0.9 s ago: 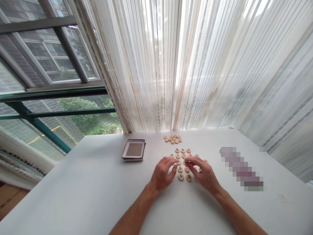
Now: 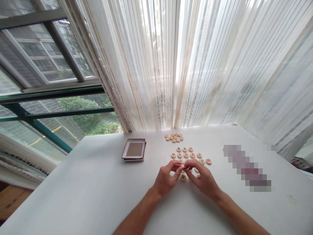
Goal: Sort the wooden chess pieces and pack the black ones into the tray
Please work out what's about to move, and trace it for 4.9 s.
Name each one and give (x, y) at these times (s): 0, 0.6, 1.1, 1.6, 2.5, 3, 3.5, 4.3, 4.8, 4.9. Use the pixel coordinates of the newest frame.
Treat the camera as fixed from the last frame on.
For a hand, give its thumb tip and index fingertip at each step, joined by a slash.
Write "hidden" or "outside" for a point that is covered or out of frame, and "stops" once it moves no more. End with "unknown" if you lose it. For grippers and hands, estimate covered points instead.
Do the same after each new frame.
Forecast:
round wooden chess piece with black character: (183, 165) (184, 166) (183, 167) (184, 166) (186, 172) (185, 169) stops
left hand: (183, 170)/(184, 165) (183, 169)/(182, 164) (183, 170)/(182, 164) (186, 173)/(185, 165) (188, 177)/(188, 169) (186, 173)/(184, 166) (183, 169)/(182, 166) (182, 167)/(182, 167) (185, 172)/(183, 165) (186, 173)/(184, 165)

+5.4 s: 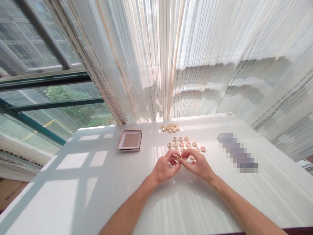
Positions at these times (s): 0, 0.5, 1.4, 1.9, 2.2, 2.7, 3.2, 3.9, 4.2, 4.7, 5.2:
round wooden chess piece with black character: (179, 158) (179, 159) (178, 155) (176, 158) (177, 155) (177, 157) (177, 159) (178, 155) (177, 155) (163, 144) (165, 137)
left hand: (182, 164)/(180, 156) (181, 164)/(181, 157) (178, 159)/(178, 152) (178, 157)/(176, 155) (176, 156)/(177, 153) (179, 162)/(179, 154) (179, 165)/(181, 156) (178, 160)/(179, 152) (177, 160)/(178, 152) (162, 146)/(163, 141) (166, 139)/(167, 135)
right hand: (181, 159)/(182, 158) (182, 156)/(182, 159) (182, 158)/(179, 154) (179, 162)/(177, 158) (180, 159)/(178, 154) (180, 158)/(179, 155) (180, 157)/(181, 158) (182, 158)/(179, 154) (182, 158)/(178, 153) (199, 129)/(198, 129) (201, 130)/(201, 130)

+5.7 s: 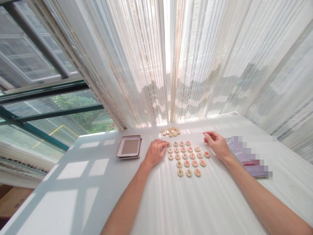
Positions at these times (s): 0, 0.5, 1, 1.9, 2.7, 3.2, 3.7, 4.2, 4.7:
round wooden chess piece with red character: (162, 131) (162, 131) (162, 131) (162, 130) (169, 146) (177, 162) stops
left hand: (164, 147)/(170, 144) (168, 148)/(170, 145) (168, 148)/(170, 145) (160, 133)/(165, 129) (170, 148)/(173, 143) (176, 162)/(182, 158) (179, 166)/(179, 163) (178, 167)/(176, 162) (178, 167)/(176, 162)
right hand: (205, 134)/(204, 134) (204, 134)/(204, 134) (205, 134)/(204, 134) (203, 136)/(202, 136) (197, 145)/(194, 142) (182, 166)/(178, 160) (181, 169)/(175, 163) stops

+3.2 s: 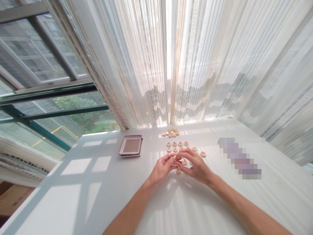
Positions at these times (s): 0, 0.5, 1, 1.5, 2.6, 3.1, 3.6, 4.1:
left hand: (175, 158)/(180, 156) (177, 162)/(178, 160) (176, 163)/(175, 159) (176, 163)/(175, 159) (176, 165)/(176, 159) (178, 168)/(178, 161) (178, 164)/(175, 158) (177, 162)/(174, 160)

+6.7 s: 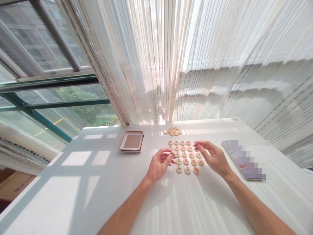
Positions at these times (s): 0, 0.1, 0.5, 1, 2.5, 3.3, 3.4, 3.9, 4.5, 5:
round wooden chess piece with red character: (173, 155) (174, 155) (176, 160) (176, 160) (171, 155) (177, 158) (177, 160) (172, 157) (172, 166) (172, 169)
left hand: (173, 155)/(173, 153) (174, 156)/(174, 154) (179, 160)/(177, 160) (178, 161)/(178, 160) (172, 157)/(172, 155) (176, 160)/(178, 156) (177, 162)/(179, 158) (173, 158)/(173, 155) (173, 165)/(175, 164) (174, 167)/(175, 165)
right hand: (198, 147)/(194, 144) (199, 146)/(195, 144) (189, 158)/(186, 153) (182, 165)/(178, 160) (190, 153)/(187, 150) (182, 163)/(178, 160) (181, 164)/(178, 161) (188, 157)/(183, 154) (191, 155)/(185, 151) (187, 160)/(184, 160)

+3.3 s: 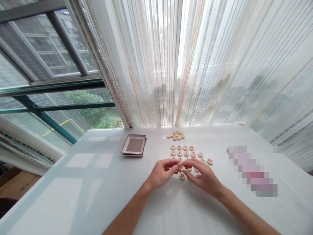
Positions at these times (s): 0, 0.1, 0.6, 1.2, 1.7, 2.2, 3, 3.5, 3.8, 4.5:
round wooden chess piece with red character: (180, 164) (180, 167) (175, 163) (174, 172) (174, 176) stops
left hand: (179, 166)/(181, 162) (180, 169)/(182, 164) (176, 165)/(176, 161) (176, 171)/(178, 171) (176, 174)/(178, 171) (176, 176)/(177, 173) (176, 181)/(176, 173) stops
right hand: (185, 170)/(182, 167) (185, 171)/(181, 168) (191, 164)/(187, 160) (195, 161)/(189, 157) (190, 166)/(188, 167) (187, 178)/(185, 182) (188, 178)/(186, 183) (188, 177)/(185, 181) (188, 177)/(184, 180) (192, 167)/(188, 168)

